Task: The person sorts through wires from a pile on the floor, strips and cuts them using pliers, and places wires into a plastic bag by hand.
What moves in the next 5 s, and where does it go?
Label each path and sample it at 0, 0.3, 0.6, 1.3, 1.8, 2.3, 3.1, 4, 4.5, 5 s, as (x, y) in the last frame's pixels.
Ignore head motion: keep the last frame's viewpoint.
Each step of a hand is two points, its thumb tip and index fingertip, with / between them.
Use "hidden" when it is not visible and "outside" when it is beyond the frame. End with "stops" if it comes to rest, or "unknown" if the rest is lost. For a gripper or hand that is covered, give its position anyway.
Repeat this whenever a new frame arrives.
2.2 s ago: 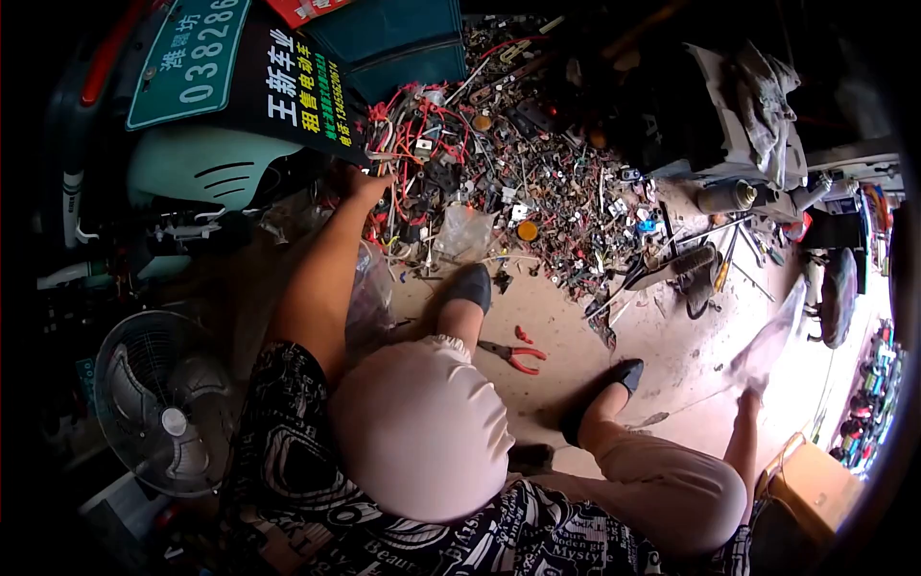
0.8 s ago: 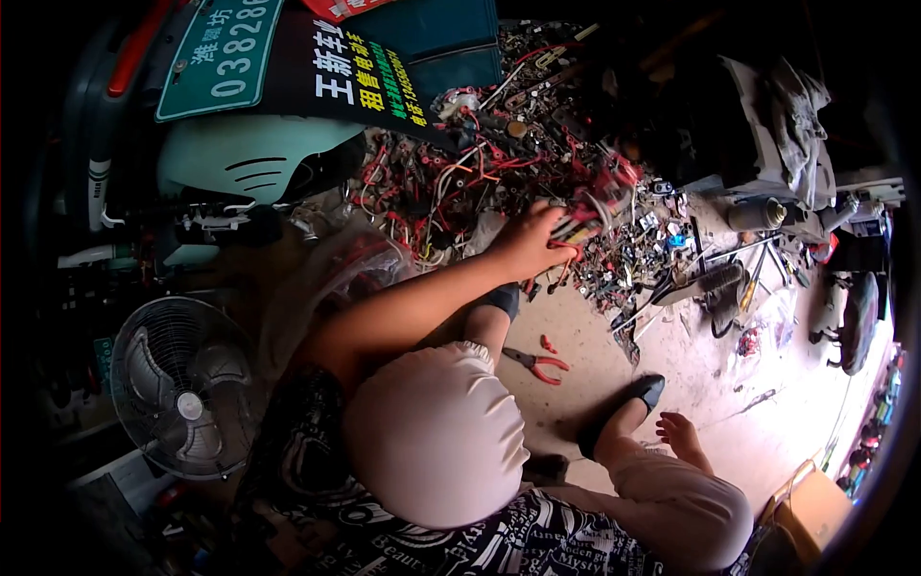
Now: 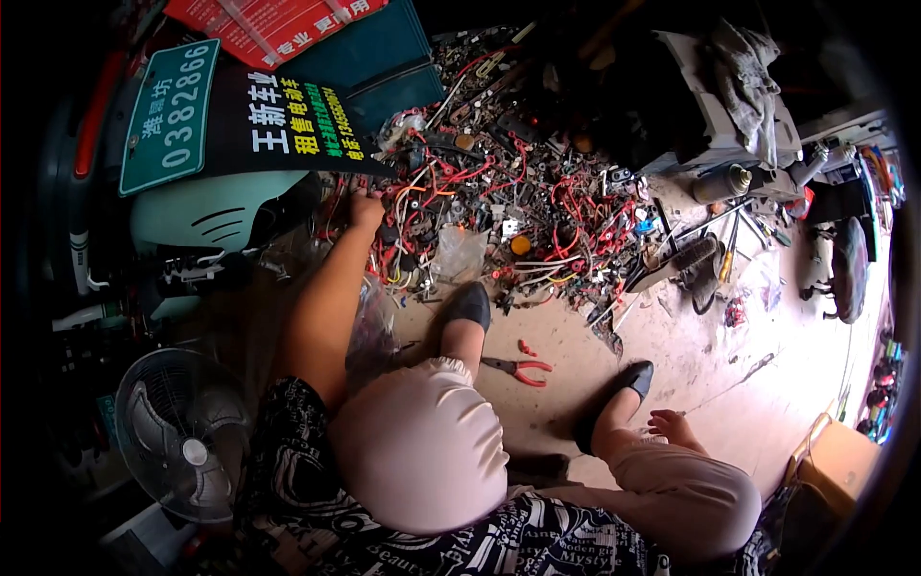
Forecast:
long dark strip: hidden (433, 190) (630, 256) hidden hidden hidden hidden hidden hidden hidden
left hand: (378, 190)/(370, 186) (443, 195)/(448, 182) (522, 228)/(535, 206) (510, 271)/(511, 248) (516, 317)/(520, 302) (495, 336)/(501, 327) (499, 336)/(503, 324) (518, 341)/(535, 331) (488, 194)/(499, 181) (478, 82)/(471, 60)
right hand: (655, 417)/(651, 413) (665, 403)/(660, 399) (701, 328)/(716, 278) (775, 115)/(763, 102) (681, 191)/(674, 180) (522, 377)/(527, 349) (524, 375)/(529, 364) (727, 301)/(745, 293) (705, 282)/(706, 278) (636, 302)/(636, 306)

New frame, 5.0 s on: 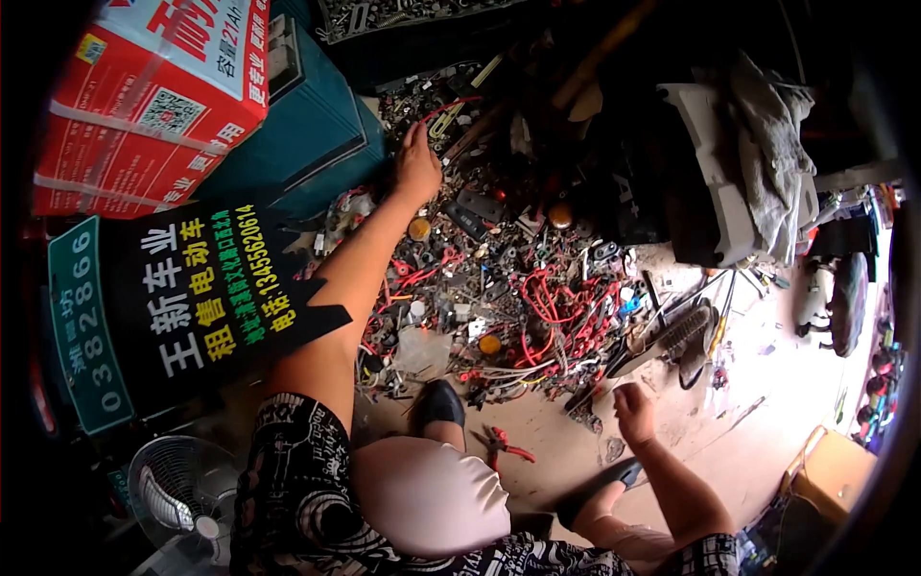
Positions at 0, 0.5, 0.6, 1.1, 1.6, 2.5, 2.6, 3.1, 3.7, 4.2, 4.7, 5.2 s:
thin red wire with ring terminals: (439, 111) (435, 118) (436, 116) (447, 149) (423, 152) (420, 178) (419, 166) (413, 158) (536, 343) (458, 317) (453, 334) (412, 343)
left hand: (430, 153)/(421, 123) (431, 155)/(427, 148) (427, 155)/(419, 139) (416, 152)/(418, 149) (419, 167)/(410, 175) (430, 187)/(421, 198) (425, 172)/(415, 191) (425, 161)/(415, 181) (530, 356)/(546, 335) (463, 343)/(470, 340) (443, 377)/(457, 376) (402, 353)/(392, 331)
right hand: (616, 393)/(617, 396) (584, 410)/(581, 408) (583, 413)/(580, 411) (565, 417)/(562, 416) (566, 395)/(561, 393) (560, 403)/(555, 401) (560, 407)/(555, 406) (548, 412)/(546, 409) (540, 396)/(542, 388) (564, 383)/(573, 378) (542, 411)/(547, 401) (513, 417)/(520, 410)

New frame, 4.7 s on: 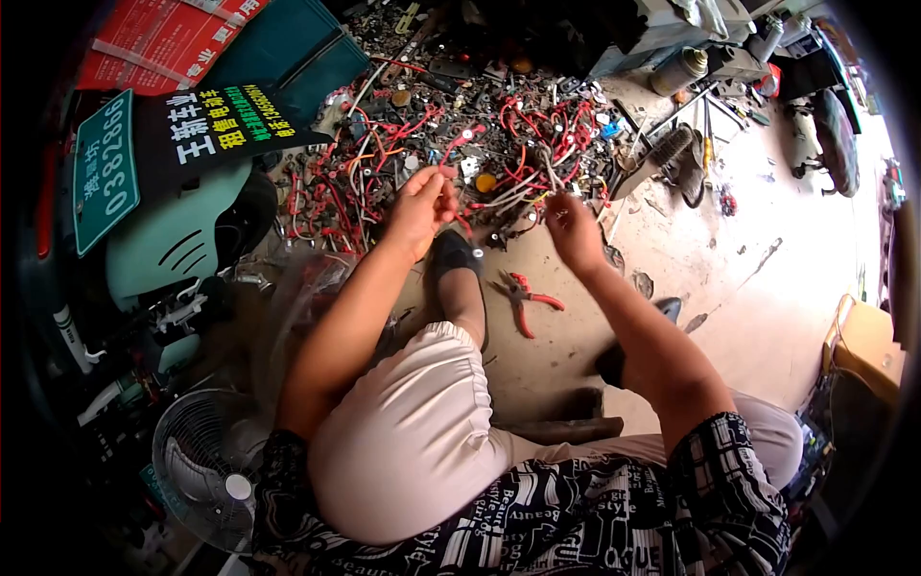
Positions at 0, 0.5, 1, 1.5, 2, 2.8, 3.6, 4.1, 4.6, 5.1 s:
bundle of red and white wires: (541, 141) (541, 141) (518, 111) hidden hidden hidden hidden hidden hidden hidden
thin red wire with ring terminals: (445, 161) (412, 198) stops
grey-white wire: hidden hidden hidden (505, 169) (494, 217) (483, 232) (478, 210) (456, 197) (457, 204) (451, 226)
left hand: (439, 175)/(453, 174) (399, 178)/(388, 169) (497, 287)/(498, 279) (496, 289)/(500, 285) (493, 284)/(498, 281) (485, 236)/(484, 229) (484, 221)/(483, 215) (454, 199)/(457, 189) (452, 204)/(457, 195) (449, 220)/(453, 214)
right hand: (549, 216)/(551, 206) (525, 244)/(531, 240) (510, 124)/(504, 127) (517, 189)/(513, 199) (518, 264)/(512, 265) (509, 288)/(502, 285) (510, 267)/(507, 267) (522, 245)/(517, 247) (530, 244)/(519, 247) (517, 260)/(507, 263)

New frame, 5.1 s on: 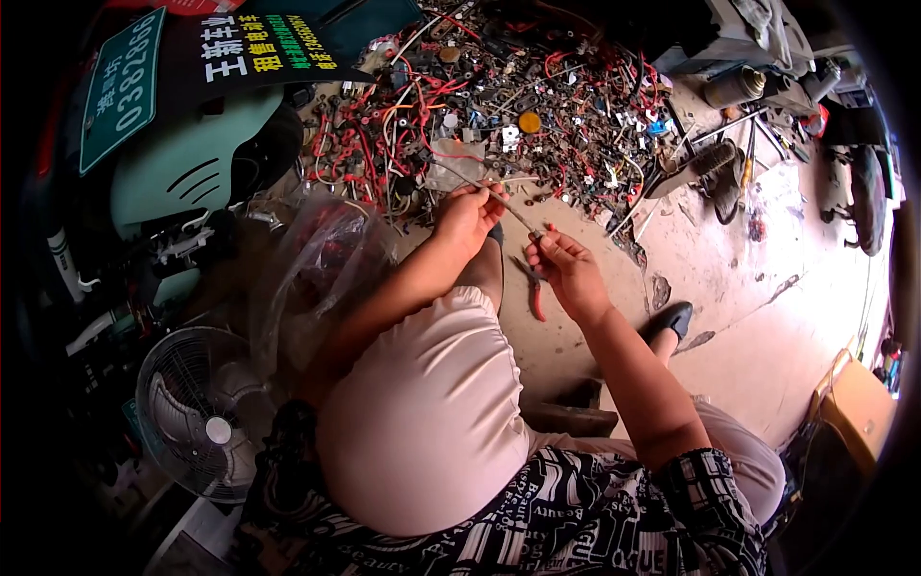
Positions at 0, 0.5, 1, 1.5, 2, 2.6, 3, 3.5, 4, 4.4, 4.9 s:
red-handled pliers: (535, 287) (535, 287) (535, 287) (535, 287) (535, 287) (535, 287) (535, 287) (535, 287) (541, 273) (535, 280) (549, 258)
grey-white wire: (485, 192) (502, 187) (498, 196) (549, 232) (729, 252) (744, 244) hidden hidden hidden hidden hidden
red wire with capped ring terminals: hidden hidden hidden hidden hidden hidden hidden hidden hidden (413, 146) (470, 159)
left hand: (483, 185)/(488, 180) (473, 166)/(482, 161) (468, 173)/(473, 166) (538, 211)/(544, 193) (528, 251)/(535, 250) (528, 248)/(535, 248) (521, 246)/(531, 247) (405, 183)/(404, 173) (379, 178)/(375, 176) (425, 174)/(423, 169) (474, 192)/(478, 191)
right hand: (549, 238)/(537, 240) (573, 242)/(567, 246) (568, 241)/(559, 244) (559, 302)/(556, 298) (692, 284)/(693, 283) (719, 248)/(719, 251) (762, 224)/(759, 220) (549, 298)/(550, 281) (563, 285)/(567, 275) (551, 294)/(557, 284) (553, 272)/(549, 275)

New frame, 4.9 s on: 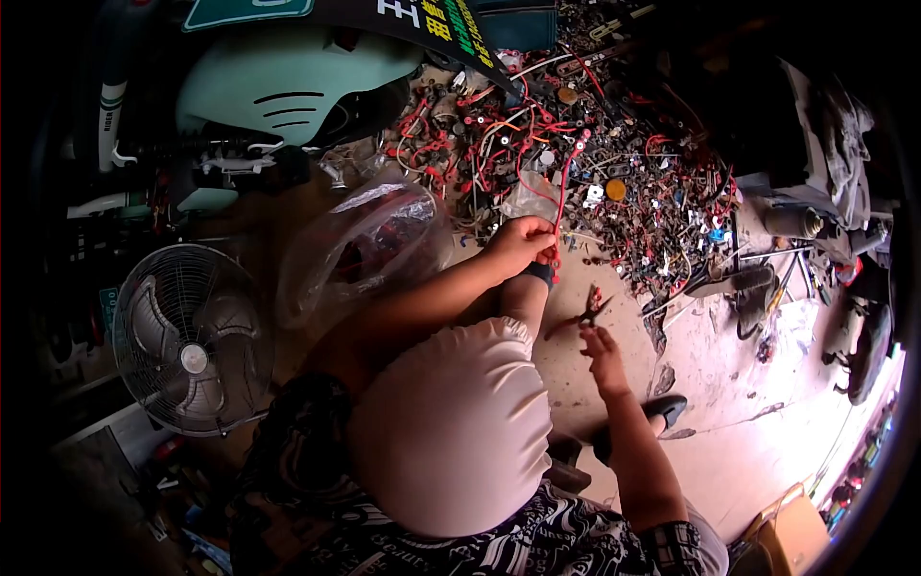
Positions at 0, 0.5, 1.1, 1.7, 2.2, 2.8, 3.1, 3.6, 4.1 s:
red-handled pliers: (587, 318) (618, 289) (618, 285) (628, 289) (608, 276) (607, 271) (607, 276) (625, 284) (599, 285)
red wire with capped ring terminals: (561, 204) (586, 235) (603, 265) (602, 288) (597, 284) (595, 276) (589, 281) (622, 262) (616, 237)
left hand: (553, 236)/(556, 236) (568, 263)/(572, 264) (574, 286)/(578, 287) (572, 296)/(578, 297) (612, 271)/(617, 267) (613, 268)/(616, 263) (611, 269)/(612, 265) (597, 283)/(604, 281) (596, 256)/(598, 249)
right hand: (588, 333)/(582, 334) (632, 319)/(616, 297) (636, 314)/(623, 292) (647, 313)/(631, 298) (622, 310)/(622, 300) (625, 305)/(622, 292) (627, 299)/(616, 296) (641, 293)/(630, 294) (612, 300)/(603, 301)

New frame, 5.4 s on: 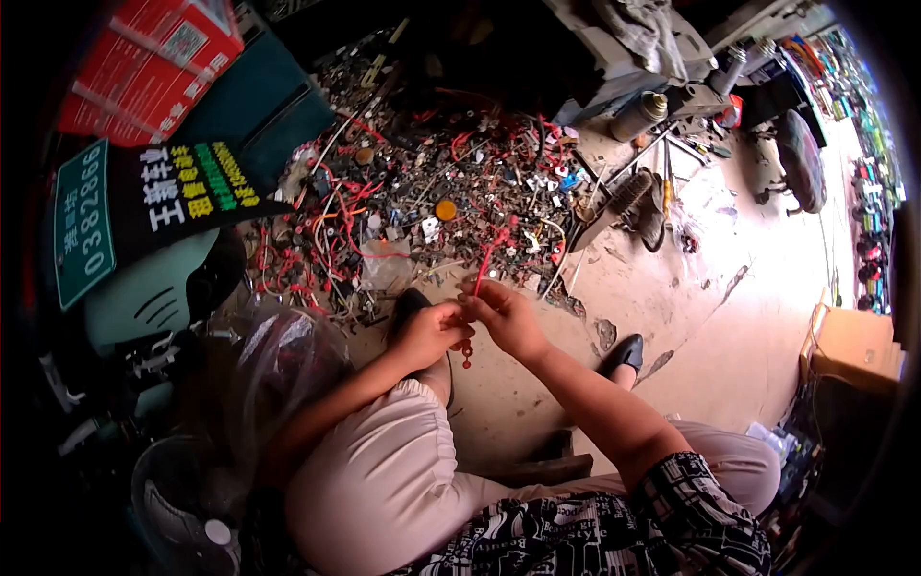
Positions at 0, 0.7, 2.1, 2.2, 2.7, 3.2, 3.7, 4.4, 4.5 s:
red wire with capped ring terminals: (478, 285) (471, 316) (446, 325) (450, 330) (456, 329) (458, 333) (467, 336) (456, 326) (465, 335)
orange wire: hidden hidden (424, 287) (430, 290) (446, 291) (413, 316) (409, 314) (403, 332) (397, 330)
left hand: (469, 331)/(474, 322) (322, 240)/(308, 228) (406, 310)/(413, 308) (413, 312)/(419, 311) (430, 312)/(436, 313) (415, 274)/(419, 269) (405, 270)/(408, 263) (409, 281)/(414, 278) (408, 284)/(415, 282)
right hand: (472, 301)/(468, 290) (473, 334)/(470, 330) (444, 307)/(440, 299) (443, 296)/(437, 289) (453, 287)/(441, 292) (468, 329)/(467, 321) (500, 357)/(508, 341) (493, 338)/(504, 323) (495, 332)/(505, 323)

